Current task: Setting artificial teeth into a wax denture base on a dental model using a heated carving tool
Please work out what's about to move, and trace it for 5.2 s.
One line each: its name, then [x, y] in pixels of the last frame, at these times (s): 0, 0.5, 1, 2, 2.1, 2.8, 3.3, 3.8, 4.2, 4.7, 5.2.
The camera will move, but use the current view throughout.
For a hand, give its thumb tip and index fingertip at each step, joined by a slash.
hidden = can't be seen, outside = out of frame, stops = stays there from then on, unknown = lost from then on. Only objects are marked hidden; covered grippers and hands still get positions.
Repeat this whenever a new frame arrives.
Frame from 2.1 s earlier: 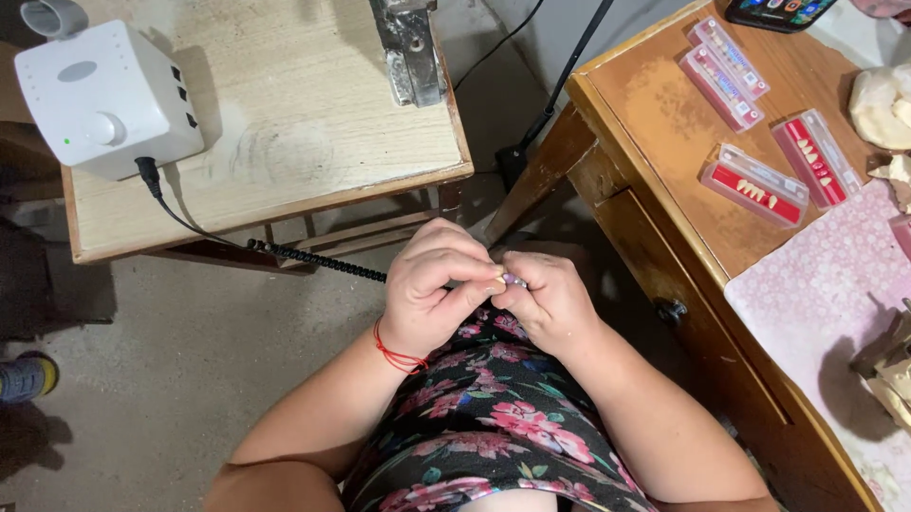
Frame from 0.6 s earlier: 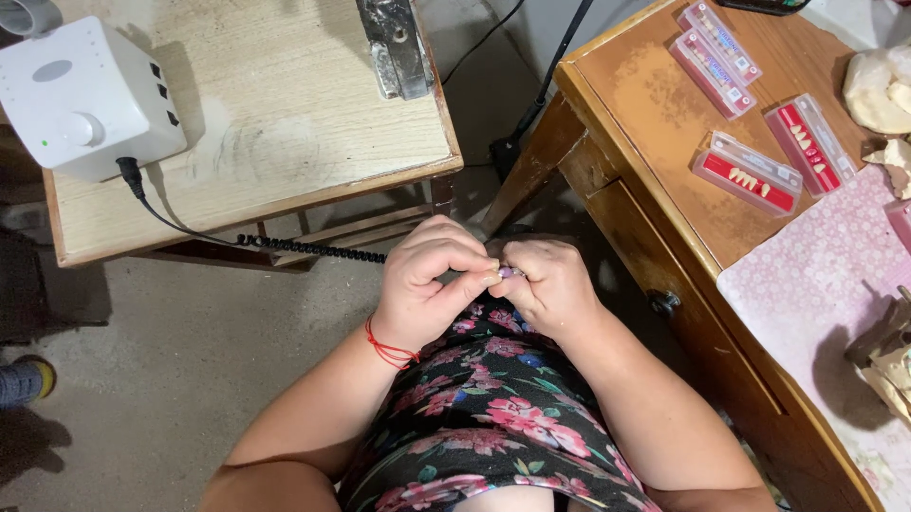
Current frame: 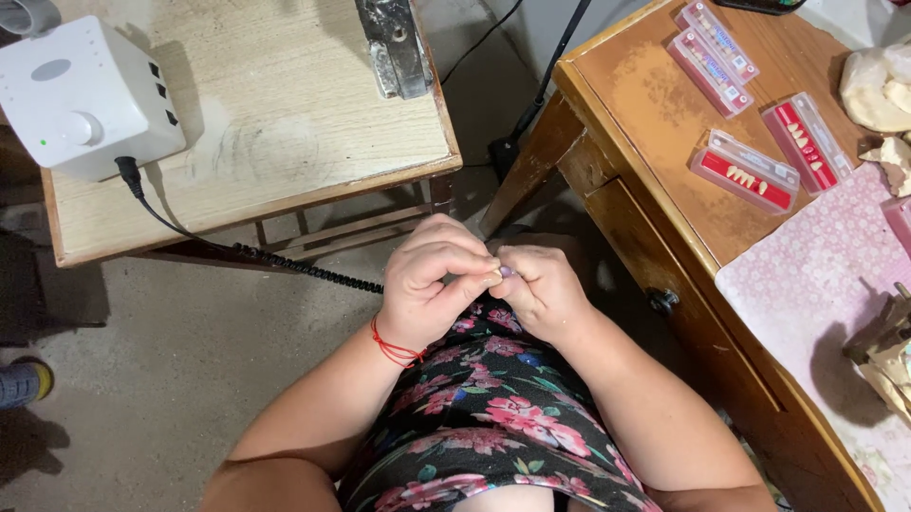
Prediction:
dental rotary handpiece with purple bur: [515, 276] [519, 277] [518, 279] [517, 279] [516, 281] [548, 266] [539, 269] [528, 256] [531, 242] [541, 251] [529, 267]
left hand: [500, 271]/[498, 270] [499, 270]/[497, 268] [502, 274]/[495, 279] [497, 276]/[498, 274] [497, 276]/[499, 274] [487, 268]/[493, 263] [488, 276]/[492, 268] [475, 268]/[472, 264] [182, 134]/[190, 134] [184, 142]/[193, 139] [414, 258]/[415, 254]
right hand: [487, 270]/[509, 288] [487, 269]/[509, 282] [488, 279]/[511, 285] [484, 283]/[506, 290] [482, 280]/[505, 291] [501, 267]/[497, 271] [498, 272]/[496, 273] [498, 258]/[497, 253] [499, 242]/[506, 228] [497, 243]/[494, 225] [492, 222]/[491, 197]

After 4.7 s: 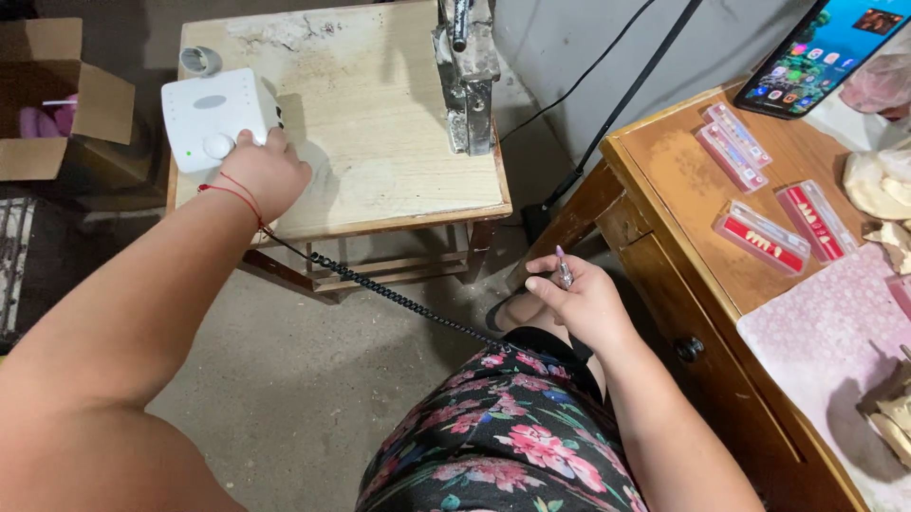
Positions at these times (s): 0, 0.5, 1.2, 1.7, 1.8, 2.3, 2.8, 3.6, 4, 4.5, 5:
dental rotary handpiece with purple bur: [569, 296] [561, 303] [332, 168] [360, 176] hidden hidden hidden hidden hidden hidden hidden
dental model on hinged articulator: [893, 415] [893, 415] [893, 415] [893, 415] [893, 415] [893, 415] [893, 415] [892, 423] [877, 421] [867, 418] [865, 414]
left hand: [283, 176]/[289, 174] [461, 287]/[462, 285] [351, 203]/[348, 197] [398, 198]/[395, 196] [475, 206]/[472, 205] [867, 320]/[869, 315] outside outside outside outside outside
right hand: [532, 284]/[531, 269] [534, 261]/[535, 242] [599, 362]/[594, 346] outside outside outside outside outside outside outside outside

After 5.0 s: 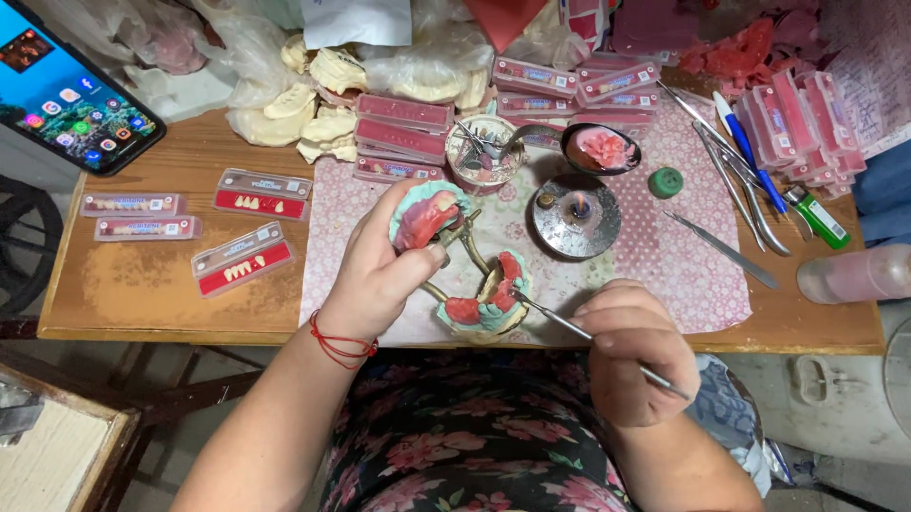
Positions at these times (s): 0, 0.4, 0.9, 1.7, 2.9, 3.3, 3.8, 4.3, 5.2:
metal wax carving tool: [598, 341] [612, 357] [693, 220] [598, 342] [693, 224] [679, 224] [607, 342] [601, 352] [656, 309]
right hand: [627, 356]/[604, 349] [627, 371]/[611, 366] [705, 216]/[674, 204] [612, 362]/[593, 350] [718, 233]/[680, 214] [688, 220]/[659, 204] [632, 376]/[602, 352] [620, 367]/[599, 358] [675, 326]/[649, 316]

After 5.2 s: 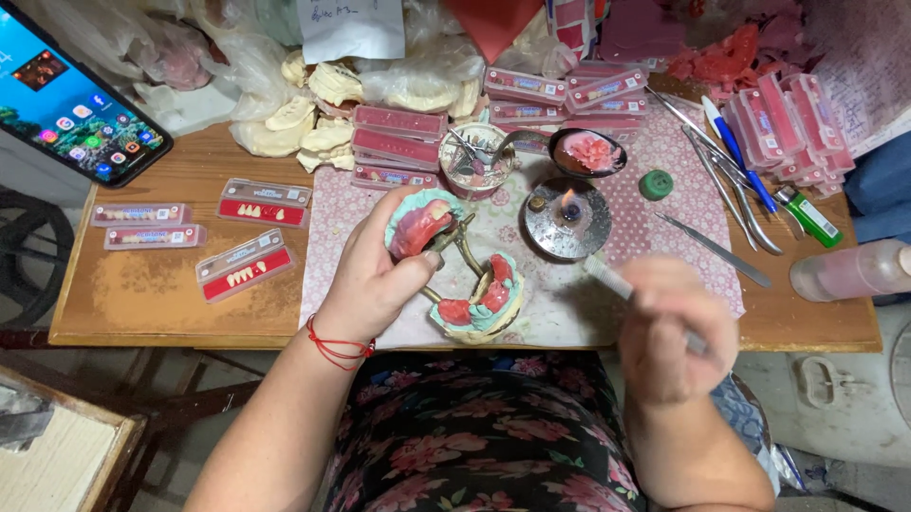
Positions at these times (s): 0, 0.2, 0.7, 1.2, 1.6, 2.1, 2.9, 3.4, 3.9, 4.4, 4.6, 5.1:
metal wax carving tool: [643, 302] [692, 224] [683, 225] [651, 241] [647, 243] [714, 209] [666, 254] [653, 251] stops
left hand: [431, 259]/[430, 194] [434, 263]/[434, 194] [431, 266]/[460, 194] [421, 258]/[469, 194] [424, 260]/[463, 185] [433, 253]/[451, 198] [409, 252]/[448, 185] [306, 244]/[310, 236] [325, 237]/[318, 252] [431, 306]/[432, 301] [467, 302]/[472, 291] [468, 296]/[476, 290]
right hand: [664, 318]/[639, 310] [711, 227]/[688, 215] [714, 229]/[694, 220] [674, 245]/[651, 230] [669, 247]/[641, 231] [726, 204]/[707, 195] [678, 259]/[675, 252] [672, 255]/[669, 254] [678, 257]/[670, 260] [590, 320]/[578, 314] [541, 315]/[525, 310] [541, 304]/[526, 296]

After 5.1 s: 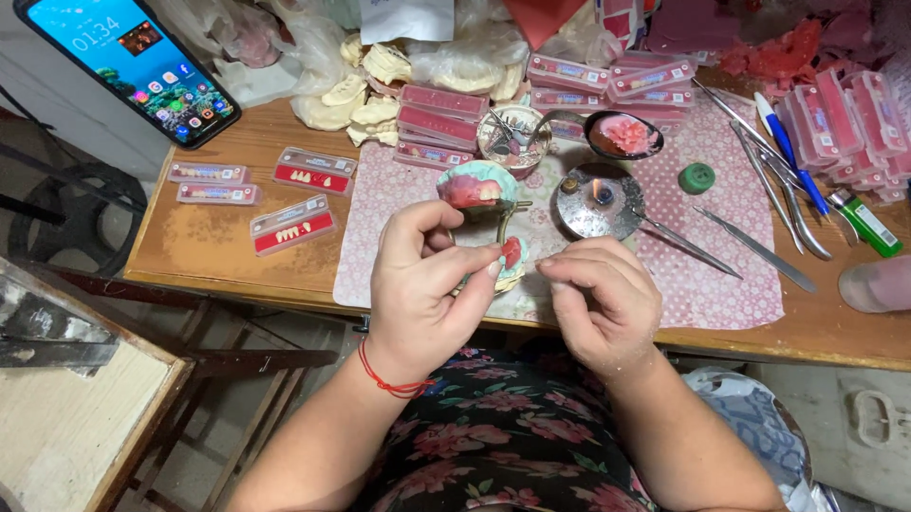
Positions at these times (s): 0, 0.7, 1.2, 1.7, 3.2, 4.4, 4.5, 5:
small artificial tooth: [503, 260] [503, 283] [502, 257] [501, 258] [501, 260] [501, 266] [502, 267] [494, 268]
dental model on hinged articulator: [484, 225] [484, 225] [484, 225] [484, 225] [484, 225] [481, 237] [483, 237] [486, 254]
left hand: [490, 260]/[498, 254] [493, 286]/[497, 248] [496, 279]/[498, 250] [497, 277]/[497, 253] [495, 281]/[493, 255] [443, 182]/[460, 139] [452, 187]/[478, 157] [452, 229]/[478, 196]
right hand: [561, 276]/[547, 268] [515, 297]/[504, 289] [507, 282]/[493, 272] [502, 285]/[489, 269] [503, 288]/[485, 272] [485, 308]/[536, 229] [483, 306]/[537, 223] [491, 307]/[533, 217]

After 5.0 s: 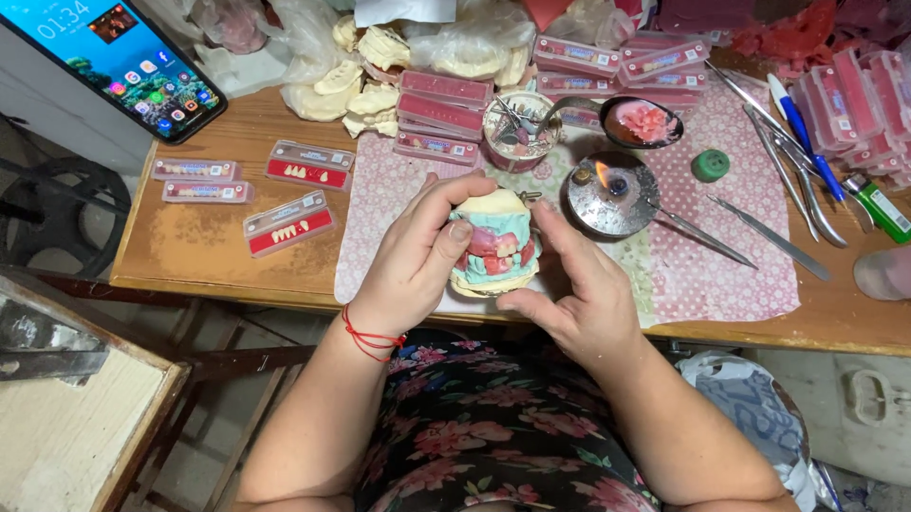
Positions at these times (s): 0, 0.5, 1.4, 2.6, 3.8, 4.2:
dental model on hinged articulator: [494, 246] [492, 245] [492, 245] [486, 243] [477, 215] [476, 217]
left hand: [461, 221]/[487, 185] [465, 226]/[489, 191] [513, 289]/[494, 200] [459, 239]/[484, 182] [491, 208]/[464, 129] [482, 201]/[464, 134]
right hand: [501, 302]/[546, 206] [499, 298]/[534, 211] [503, 305]/[532, 214] [504, 300]/[532, 211] [513, 269]/[505, 243] [507, 264]/[502, 262]

